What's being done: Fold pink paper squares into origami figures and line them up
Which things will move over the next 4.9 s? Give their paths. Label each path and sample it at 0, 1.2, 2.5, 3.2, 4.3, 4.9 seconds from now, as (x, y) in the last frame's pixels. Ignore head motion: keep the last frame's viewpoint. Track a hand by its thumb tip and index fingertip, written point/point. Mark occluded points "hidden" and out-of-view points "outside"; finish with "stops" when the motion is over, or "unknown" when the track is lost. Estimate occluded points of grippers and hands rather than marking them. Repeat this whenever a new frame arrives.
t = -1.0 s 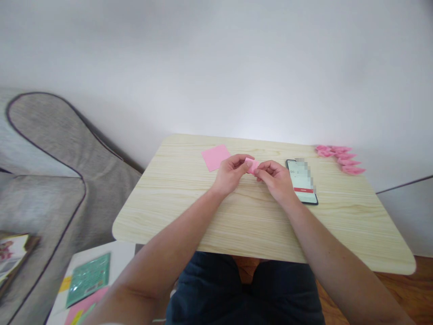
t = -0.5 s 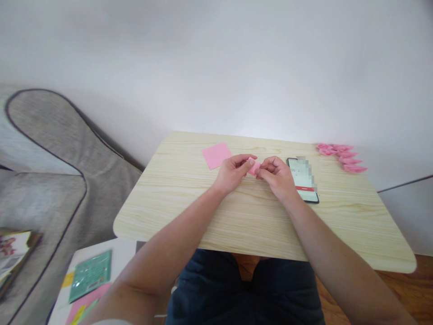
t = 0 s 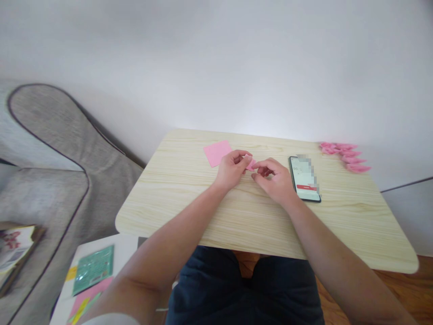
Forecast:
left hand: (252, 156)/(251, 157) (253, 160)/(253, 160) (253, 160)/(251, 160) (256, 159)/(251, 155) (261, 165)/(255, 165) (262, 164)/(258, 167)
right hand: (255, 175)/(252, 169) (257, 173)/(255, 173) (258, 173)/(255, 169) (259, 167)/(262, 165) (264, 162)/(263, 157) (261, 165)/(262, 165)

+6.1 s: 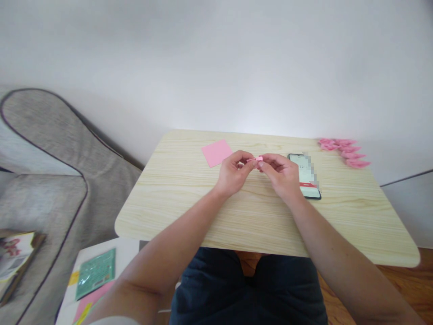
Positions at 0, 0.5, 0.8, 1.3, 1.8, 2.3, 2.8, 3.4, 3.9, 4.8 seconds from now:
partly folded pink origami paper: (258, 162) (255, 171) (256, 171) (256, 172) (257, 172) (257, 172) (258, 169) (258, 171) (258, 167) (257, 165)
left hand: (261, 161)/(255, 162) (257, 162)/(255, 167) (258, 162)/(256, 167) (257, 163)/(255, 168) (258, 165)/(255, 170) (256, 166)/(253, 170) (258, 167)/(254, 169) (256, 166)/(254, 169) (256, 166)/(255, 168) (252, 165)/(255, 166)
right hand: (260, 163)/(260, 158) (259, 166)/(258, 168) (260, 165)/(260, 161) (262, 165)/(260, 164) (262, 166)/(260, 167) (261, 166)/(258, 165) stops

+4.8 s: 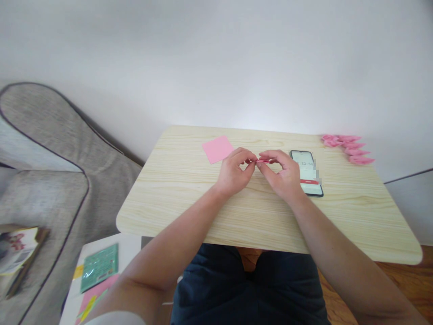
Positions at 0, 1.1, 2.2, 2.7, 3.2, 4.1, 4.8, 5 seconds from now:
partly folded pink origami paper: (259, 162) (257, 157) (255, 158) (261, 164) (257, 161) (263, 159) (266, 171) (270, 181)
left hand: (254, 162)/(257, 163) (253, 154)/(252, 155) (254, 152)/(250, 154) (264, 166)/(254, 173) (256, 156)/(251, 156) (259, 160)/(253, 172) (266, 167)/(257, 178) (271, 176)/(257, 186)
right hand: (261, 163)/(259, 158) (261, 160)/(263, 158) (260, 159)/(260, 164) (268, 152)/(269, 168) (261, 160)/(262, 171) (269, 152)/(264, 167) (263, 159)/(268, 172) (269, 167)/(271, 181)

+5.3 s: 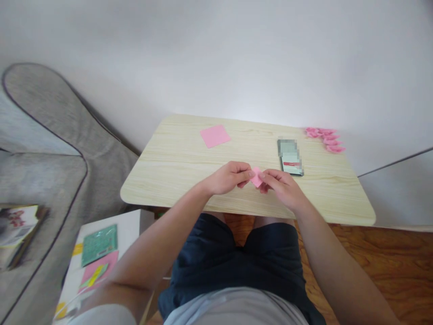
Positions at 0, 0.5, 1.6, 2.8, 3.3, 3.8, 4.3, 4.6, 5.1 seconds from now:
partly folded pink origami paper: (256, 178) (251, 194) (253, 207) (250, 208) (250, 207) (251, 207) (250, 207) (250, 207) (251, 212)
left hand: (255, 173)/(244, 184) (250, 200)/(249, 200) (249, 213)/(251, 213) (248, 211)/(249, 212) (246, 206)/(245, 206) (246, 203)/(243, 203) (246, 203)/(247, 201) (245, 204)/(249, 201) (242, 218)/(248, 209)
right hand: (260, 174)/(259, 185) (253, 193)/(260, 194) (262, 214)/(256, 210) (257, 213)/(254, 209) (256, 205)/(257, 206) (255, 200)/(259, 205) (257, 203)/(259, 203) (260, 206)/(254, 202) (257, 220)/(253, 207)

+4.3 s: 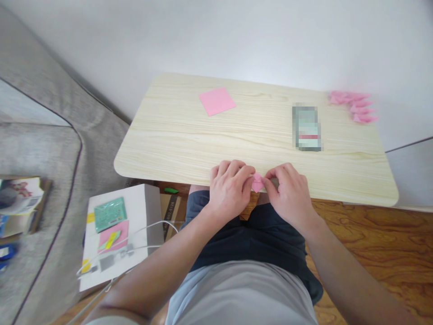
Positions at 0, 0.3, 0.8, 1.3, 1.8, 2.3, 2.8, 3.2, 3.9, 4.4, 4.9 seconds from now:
partly folded pink origami paper: (257, 182) (257, 183) (258, 187) (259, 190) (265, 166) (264, 152) (263, 150) (262, 151) (267, 148) stops
left hand: (253, 178)/(254, 176) (252, 179)/(256, 177) (247, 194)/(254, 185) (250, 195)/(256, 192) (263, 162)/(263, 164) (264, 146)/(260, 144) (262, 147)/(261, 146) (258, 147)/(259, 147) (259, 149)/(264, 149) (266, 148)/(263, 146) (263, 145)/(263, 151)
right hand: (266, 179)/(268, 179) (269, 182)/(262, 178) (265, 196)/(260, 183) (268, 196)/(261, 190) (266, 165)/(265, 165) (265, 148)/(264, 147) (268, 151)/(267, 148) (270, 151)/(265, 150) (272, 146)/(272, 142) stops

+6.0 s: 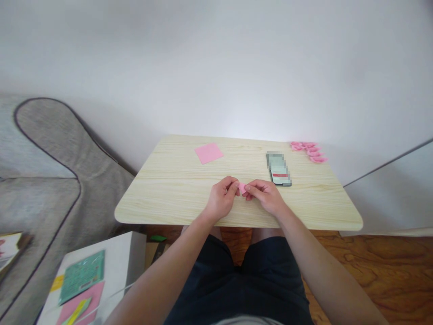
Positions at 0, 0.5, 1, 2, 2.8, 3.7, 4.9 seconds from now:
left hand: (238, 183)/(239, 190) (243, 183)/(242, 191) (241, 184)/(243, 186) (244, 186)/(245, 186) (241, 184)/(243, 186) (242, 185)/(243, 186) (247, 190)/(248, 185)
right hand: (246, 188)/(244, 192) (249, 183)/(245, 188) (248, 184)/(244, 187) (248, 185)/(250, 185) (248, 186)/(250, 185) (250, 184)/(250, 184) (250, 189)/(245, 188)

